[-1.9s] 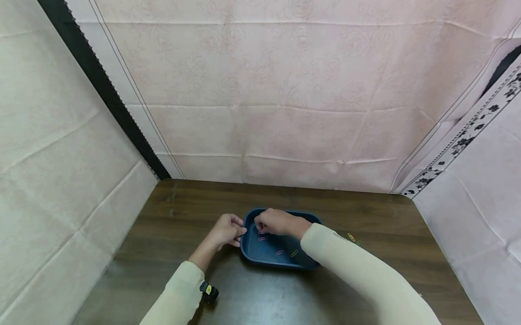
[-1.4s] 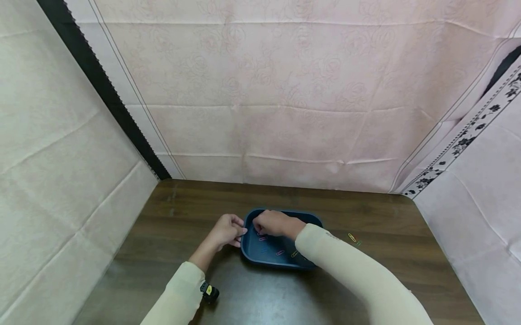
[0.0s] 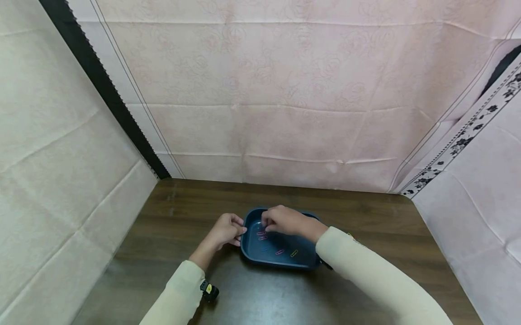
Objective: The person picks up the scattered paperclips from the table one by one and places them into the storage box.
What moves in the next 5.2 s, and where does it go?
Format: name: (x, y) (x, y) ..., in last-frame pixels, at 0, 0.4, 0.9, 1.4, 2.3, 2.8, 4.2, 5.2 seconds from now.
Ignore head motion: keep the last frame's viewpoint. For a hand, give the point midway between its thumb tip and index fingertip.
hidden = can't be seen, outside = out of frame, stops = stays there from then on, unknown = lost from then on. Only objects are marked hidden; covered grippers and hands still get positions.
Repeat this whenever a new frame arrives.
right hand: (263, 229) (271, 223) (291, 215) (313, 216) (351, 228) (357, 240) stops

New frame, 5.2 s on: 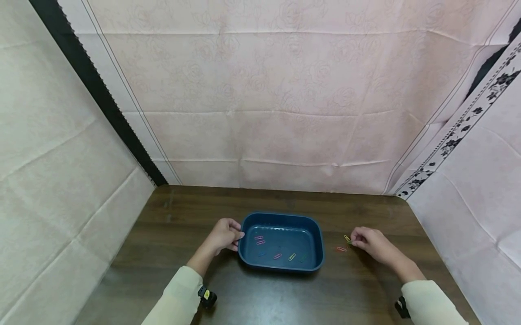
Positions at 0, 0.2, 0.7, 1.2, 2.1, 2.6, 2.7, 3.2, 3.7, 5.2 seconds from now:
green paperclip: (350, 243) (346, 240) (336, 234) (324, 228) (296, 231) (286, 236) (283, 238) (276, 242) (272, 243) (271, 244)
right hand: (351, 243) (347, 240) (337, 233) (326, 229) (298, 230) (286, 235) (284, 237) (276, 241) stops

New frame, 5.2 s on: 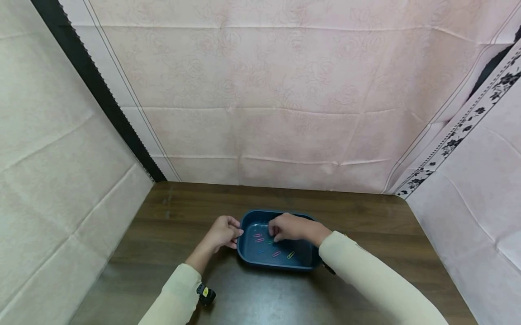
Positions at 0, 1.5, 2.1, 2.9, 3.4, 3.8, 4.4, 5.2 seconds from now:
right hand: (271, 239) (330, 220) (345, 231) (349, 238) stops

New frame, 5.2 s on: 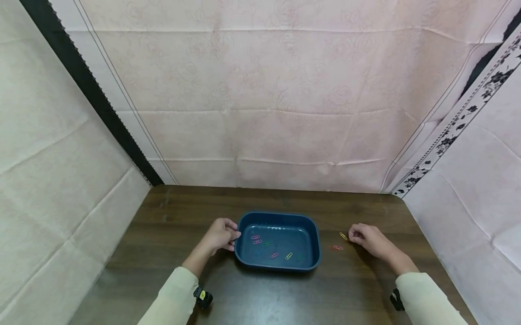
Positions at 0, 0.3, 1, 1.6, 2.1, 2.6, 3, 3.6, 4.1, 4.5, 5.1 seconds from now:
red paperclip: (349, 238) (343, 234) (326, 225) (301, 222) (287, 224) (277, 229) (272, 233) (268, 239) stops
right hand: (349, 238) (344, 232) (325, 224) (300, 221) (285, 224) (277, 229) (272, 233) (267, 238) stops

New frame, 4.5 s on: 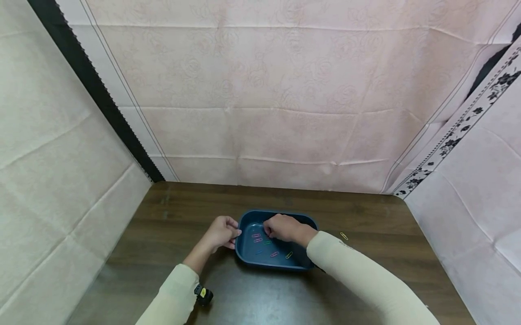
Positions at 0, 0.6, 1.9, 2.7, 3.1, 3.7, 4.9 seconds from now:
right hand: (267, 237) (266, 238) (283, 232) (313, 221) (329, 220) (340, 227) (344, 236)

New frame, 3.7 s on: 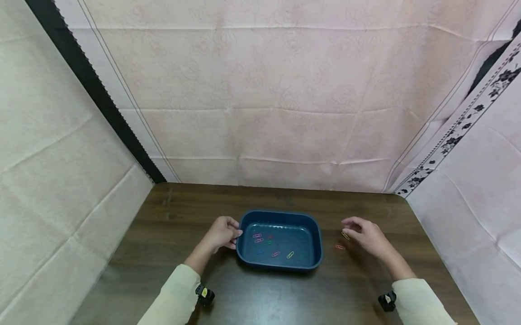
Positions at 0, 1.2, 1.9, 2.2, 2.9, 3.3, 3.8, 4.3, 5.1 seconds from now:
yellow paperclip: (345, 236) (345, 234) (344, 234) (344, 233) (340, 231) (336, 226) (321, 218) (303, 221) (283, 231)
right hand: (341, 227) (345, 235) (344, 236) (345, 236) (341, 233) (335, 226) (321, 220) (303, 223) (283, 232)

